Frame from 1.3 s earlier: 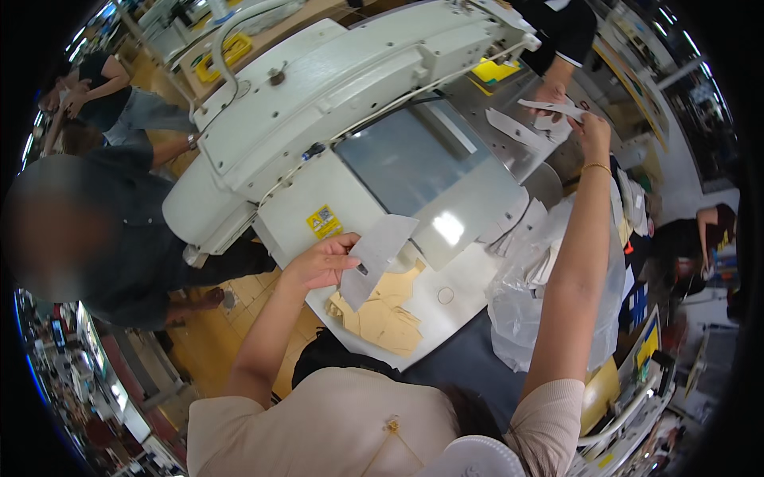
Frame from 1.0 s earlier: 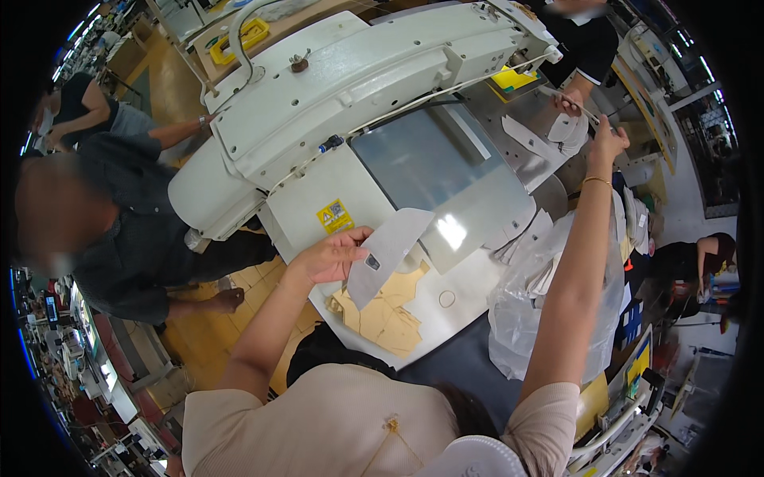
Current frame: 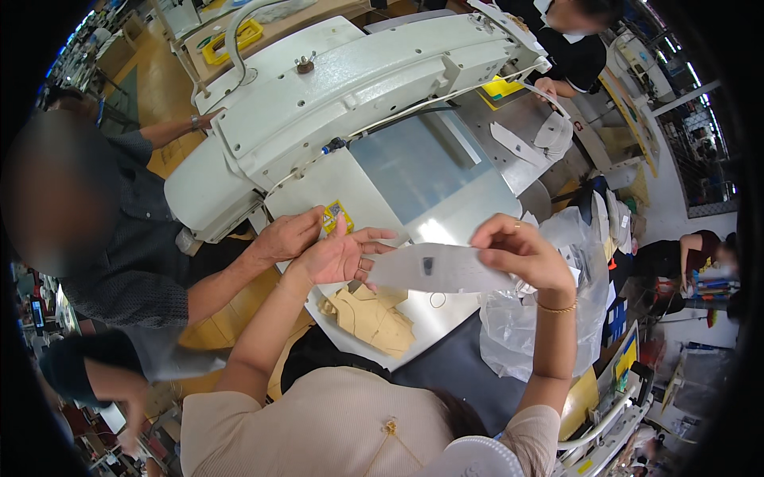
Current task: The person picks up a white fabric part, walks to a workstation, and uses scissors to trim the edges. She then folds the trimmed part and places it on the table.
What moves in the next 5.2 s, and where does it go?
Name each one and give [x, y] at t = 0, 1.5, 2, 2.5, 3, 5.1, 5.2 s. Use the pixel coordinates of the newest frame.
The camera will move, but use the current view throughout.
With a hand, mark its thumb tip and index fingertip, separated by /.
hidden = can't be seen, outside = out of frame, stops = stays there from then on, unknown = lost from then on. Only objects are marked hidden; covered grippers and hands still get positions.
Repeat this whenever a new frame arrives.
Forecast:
pale grey fabric part with logo: [439, 268] [569, 114] [547, 81] [547, 81] hidden hidden hidden
left hand: [335, 210]/[392, 236] [343, 227]/[390, 230] [356, 234]/[396, 230] [364, 231]/[399, 226] [371, 229]/[402, 227] [362, 213]/[390, 215] [359, 211]/[388, 214]
right hand: [483, 257]/[473, 237] [564, 135]/[576, 137] [457, 216]/[471, 201] [452, 226]/[462, 213] [443, 371]/[450, 361] [444, 368]/[468, 387] [444, 368]/[467, 387]

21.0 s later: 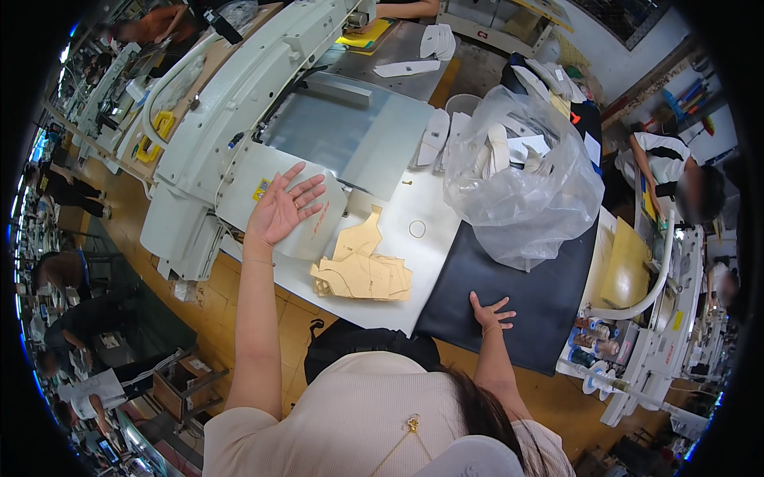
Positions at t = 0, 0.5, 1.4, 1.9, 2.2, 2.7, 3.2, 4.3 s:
pale grey perforated fabric part with logo: [433, 137] [433, 137] [433, 137] [433, 137] [433, 137] [433, 137] [433, 137] [456, 146]

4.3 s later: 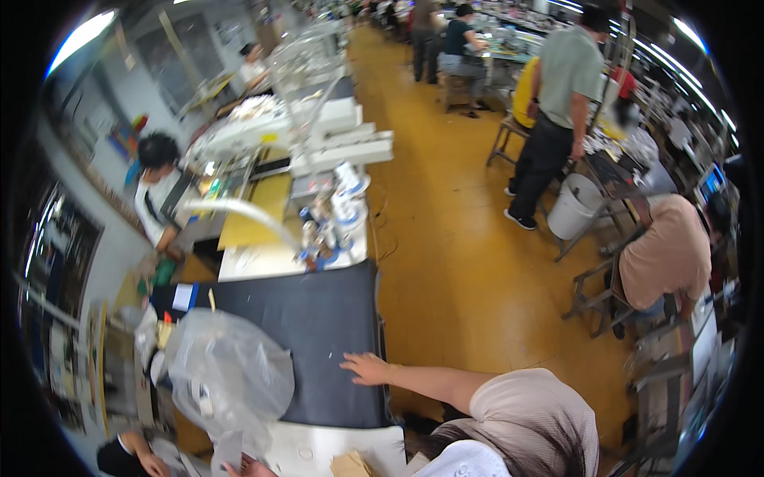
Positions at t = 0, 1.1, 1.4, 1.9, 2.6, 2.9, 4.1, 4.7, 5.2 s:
pale grey perforated fabric part with logo: [227, 453] [463, 81] [441, 59] [409, 42] [391, 24] [382, 23] [362, 16] [359, 16] [345, 18]
left hand: [234, 458]/[226, 456] [478, 74]/[470, 66] [452, 54]/[444, 46] [417, 35]/[412, 34] [394, 20]/[391, 18] [386, 19]/[382, 17] [363, 10]/[363, 11] [359, 11]/[359, 12] [346, 15]/[346, 14]
right hand: [357, 381]/[344, 365] [521, 226]/[522, 231] [518, 201]/[522, 205] [445, 95]/[446, 97] [440, 89]/[443, 92] [409, 56]/[410, 59] [400, 55]/[400, 56] [390, 51]/[390, 52] [389, 42]/[391, 43]

